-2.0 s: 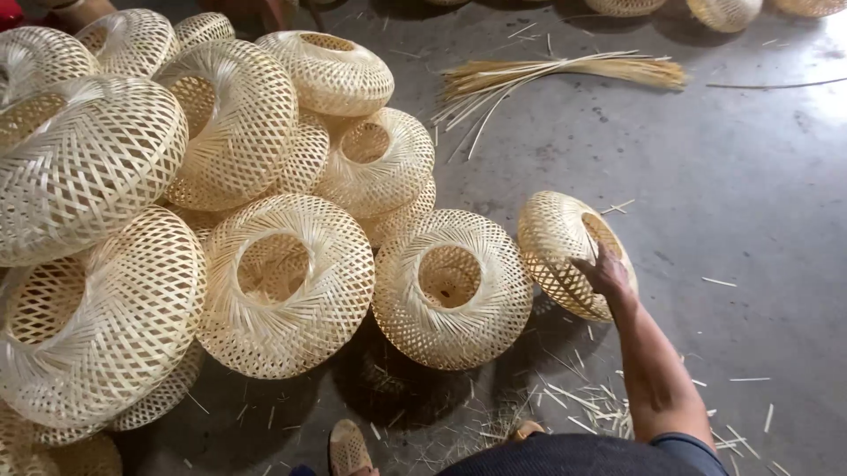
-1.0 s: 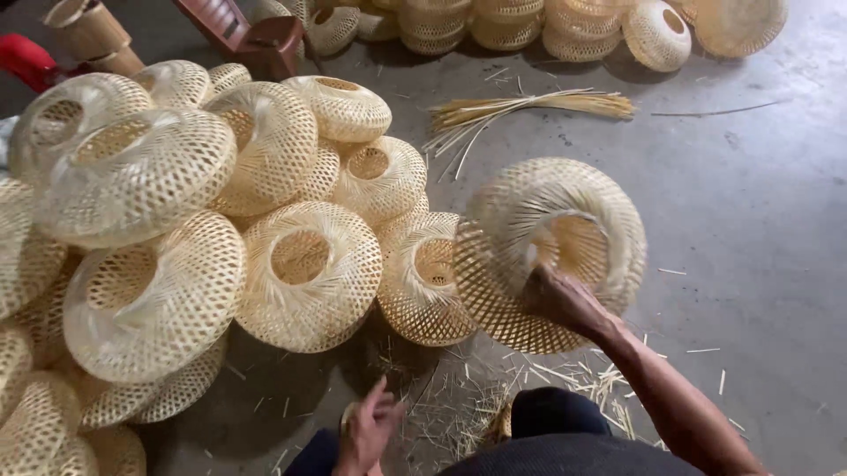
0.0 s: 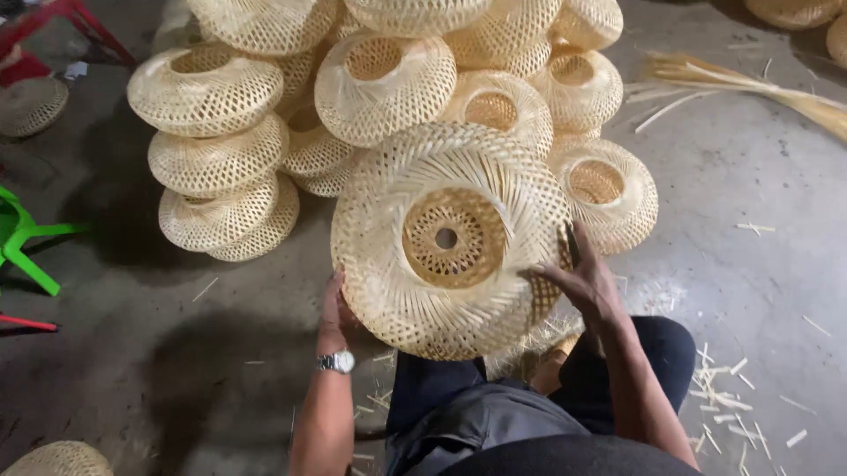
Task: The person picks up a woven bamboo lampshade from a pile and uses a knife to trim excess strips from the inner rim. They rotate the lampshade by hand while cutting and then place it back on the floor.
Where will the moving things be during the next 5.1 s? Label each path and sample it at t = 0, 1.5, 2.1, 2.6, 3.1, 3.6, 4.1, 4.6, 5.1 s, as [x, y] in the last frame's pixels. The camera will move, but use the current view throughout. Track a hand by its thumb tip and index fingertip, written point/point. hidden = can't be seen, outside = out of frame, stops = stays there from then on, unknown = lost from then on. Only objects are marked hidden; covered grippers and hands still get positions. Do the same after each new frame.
woven bamboo lampshade: [451, 241] [427, 178] [422, 204] [427, 215] [422, 213] [413, 216] [410, 219] [404, 214] [414, 210]
long-handled knife: [582, 278] hidden [519, 314] [514, 318] [536, 324] [518, 334] [592, 303] [574, 304] [556, 305]
left hand: [338, 272]/[360, 262] [427, 135]/[437, 126] [385, 164]/[389, 154] [413, 182]/[416, 184] [420, 183]/[419, 191] [415, 184]/[412, 211] [402, 184]/[400, 191] [396, 171]/[393, 164] [418, 178]/[417, 168]
right hand: [539, 265]/[570, 220] [569, 280]/[556, 260] [486, 293]/[505, 242] [483, 294]/[478, 255] [511, 292]/[521, 245] [482, 283]/[489, 237] [605, 226]/[617, 196] [549, 255]/[553, 230] [520, 267]/[525, 250]

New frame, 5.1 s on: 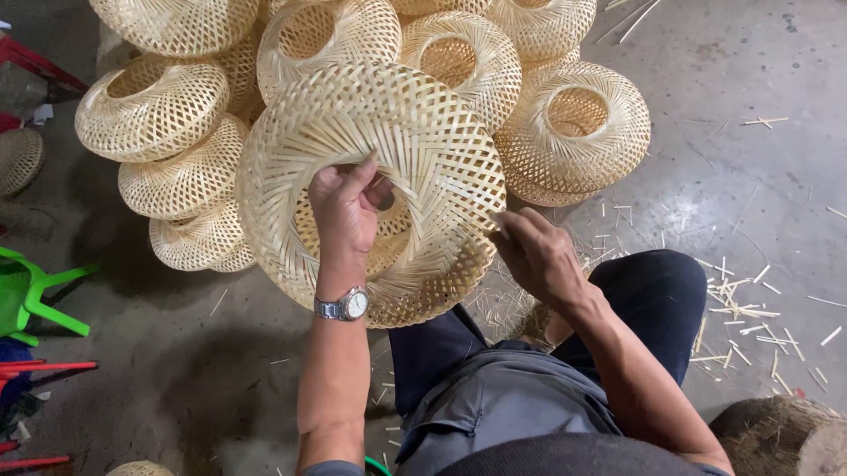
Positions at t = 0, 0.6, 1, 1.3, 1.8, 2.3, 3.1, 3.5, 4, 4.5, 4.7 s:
woven bamboo lampshade: [371, 194] [396, 203] [399, 204] [388, 206] [379, 213] [380, 213] [369, 191] [390, 205] stops
long-handled knife: [533, 267] [519, 247] [518, 252] [514, 273] [509, 304] [509, 297] [510, 274] [511, 261] [511, 261] [540, 273] [546, 278]
left hand: [368, 161]/[366, 151] [402, 163]/[399, 158] [407, 168]/[402, 165] [435, 178]/[407, 156] [427, 186]/[398, 166] [417, 184]/[387, 161] [387, 171]/[373, 162] [414, 173]/[403, 166] [422, 179]/[411, 167] [406, 183]/[397, 170] [430, 200]/[393, 154]
right hand: [492, 234]/[495, 216] [473, 258]/[462, 240] [472, 262]/[465, 243] [504, 249]/[502, 214] [467, 256]/[492, 198] [470, 245]/[473, 204] [518, 228]/[521, 198] [460, 255]/[459, 238] [462, 260]/[457, 244] [501, 235]/[506, 207] [514, 232]/[522, 205]

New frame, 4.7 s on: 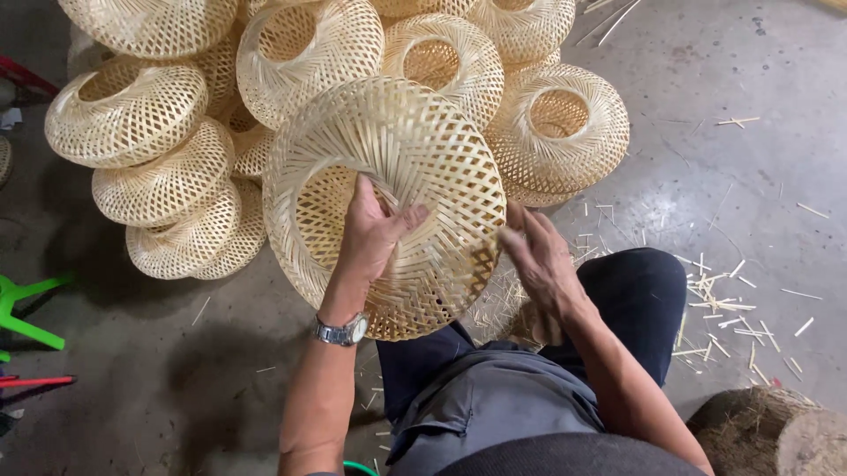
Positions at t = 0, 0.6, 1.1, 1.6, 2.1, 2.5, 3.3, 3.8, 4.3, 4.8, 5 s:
woven bamboo lampshade: [384, 208] [371, 200] [361, 190] [377, 209] [377, 206] [367, 201] [331, 210] [341, 221] [339, 221] [349, 223] [355, 217]
long-handled knife: [537, 278] [525, 285] [526, 280] [530, 280] [577, 279] [538, 278] [496, 277] stops
left hand: [422, 202]/[384, 156] [414, 204]/[384, 166] [425, 212]/[389, 167] [418, 214]/[386, 172] [416, 213]/[387, 180] [402, 210]/[359, 162] [424, 225]/[355, 187] [430, 226]/[364, 190] [430, 227]/[369, 193] [435, 225]/[372, 189] [444, 224]/[401, 201]
right hand: [506, 232]/[513, 205] [491, 258]/[514, 197] [491, 251]/[509, 191] [493, 250]/[491, 215] [581, 210]/[583, 181] [507, 252]/[523, 195] [459, 253]/[473, 188] [462, 242]/[459, 199] [458, 246]/[464, 189] [460, 237]/[456, 196] [461, 241]/[459, 199]

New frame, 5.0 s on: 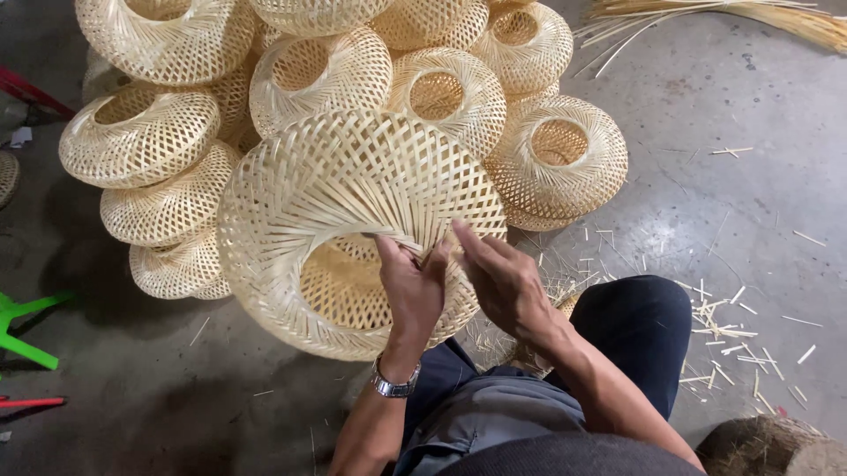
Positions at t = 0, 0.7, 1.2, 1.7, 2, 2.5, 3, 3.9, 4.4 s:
woven bamboo lampshade: [360, 234] [363, 225] [362, 237] [343, 229] [334, 230] [364, 238] [368, 204] [376, 188] [383, 201]
long-handled knife: [498, 291] [527, 290] [501, 293] [501, 289] [489, 287] [509, 291] [552, 305] [544, 302] [532, 295]
left hand: [447, 241]/[404, 219] [403, 228]/[379, 194] [411, 230]/[391, 206] [420, 240]/[388, 208] [426, 247]/[392, 213] [419, 244]/[400, 213] [397, 225]/[385, 203] [403, 207]/[359, 169] [399, 210]/[349, 177]
right hand: [464, 257]/[461, 217] [491, 265]/[501, 209] [465, 263]/[460, 217] [467, 270]/[474, 214] [458, 267]/[459, 208] [471, 267]/[456, 230] [526, 240]/[527, 207] [517, 238]/[513, 210] [485, 268]/[493, 234]

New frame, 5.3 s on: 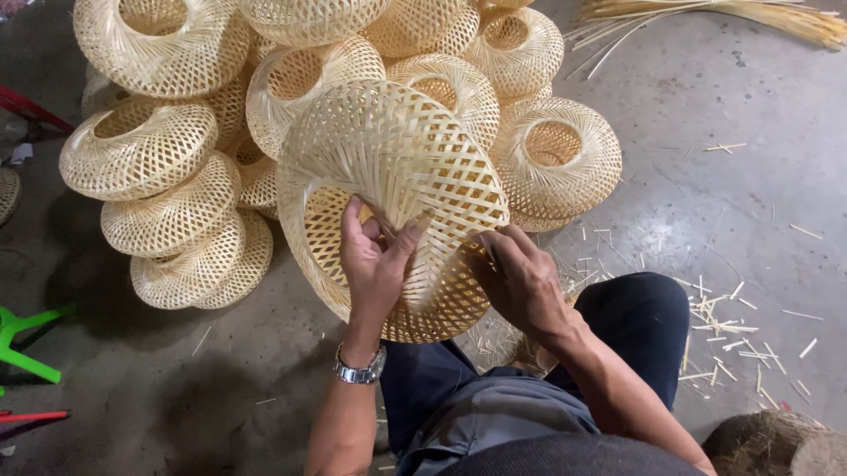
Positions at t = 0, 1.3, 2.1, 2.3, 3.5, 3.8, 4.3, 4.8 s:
woven bamboo lampshade: [392, 212] [367, 204] [359, 206] [359, 198] [360, 195] [359, 197] [352, 182] [365, 200]
long-handled knife: [516, 294] [511, 287] [551, 284] [555, 296] [524, 283] [522, 282] [533, 287] [530, 296]
left hand: [415, 226]/[368, 187] [413, 233]/[360, 201] [390, 233]/[338, 204] [381, 230]/[335, 196] [380, 227]/[332, 191] [381, 230]/[335, 194] [393, 243]/[338, 197] [415, 273]/[363, 225]
right hand: [471, 261]/[478, 235] [475, 257]/[491, 199] [547, 213]/[546, 182] [529, 229]/[530, 204] [480, 248]/[487, 196] [474, 247]/[473, 205] [503, 232]/[504, 198] [482, 252]/[502, 205]

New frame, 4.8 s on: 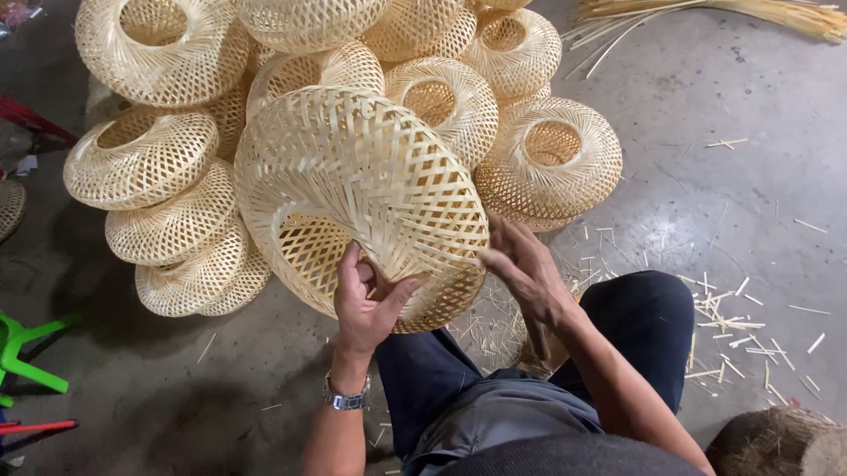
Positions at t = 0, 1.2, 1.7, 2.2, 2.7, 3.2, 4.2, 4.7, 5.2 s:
woven bamboo lampshade: [361, 209] [372, 210] [373, 213] [374, 193] [370, 195] [357, 188] [327, 190] [337, 200] [348, 222]
long-handled knife: [528, 301] [534, 301] [532, 298] [528, 297] [525, 297] [577, 306] [554, 299] [564, 304] [506, 289]
left hand: [412, 280]/[360, 234] [425, 245]/[405, 246] [415, 246]/[397, 234] [413, 254]/[395, 227] [414, 251]/[396, 229] [424, 252]/[401, 249] [435, 250]/[413, 253] [428, 239]/[399, 257] [428, 240]/[409, 256]
right hand: [479, 258]/[499, 211] [498, 270]/[516, 215] [497, 274]/[521, 211] [495, 280]/[517, 210] [491, 281]/[511, 212] [500, 273]/[510, 266] [482, 239]/[494, 265] [511, 239]/[493, 249] [468, 260]/[485, 199]

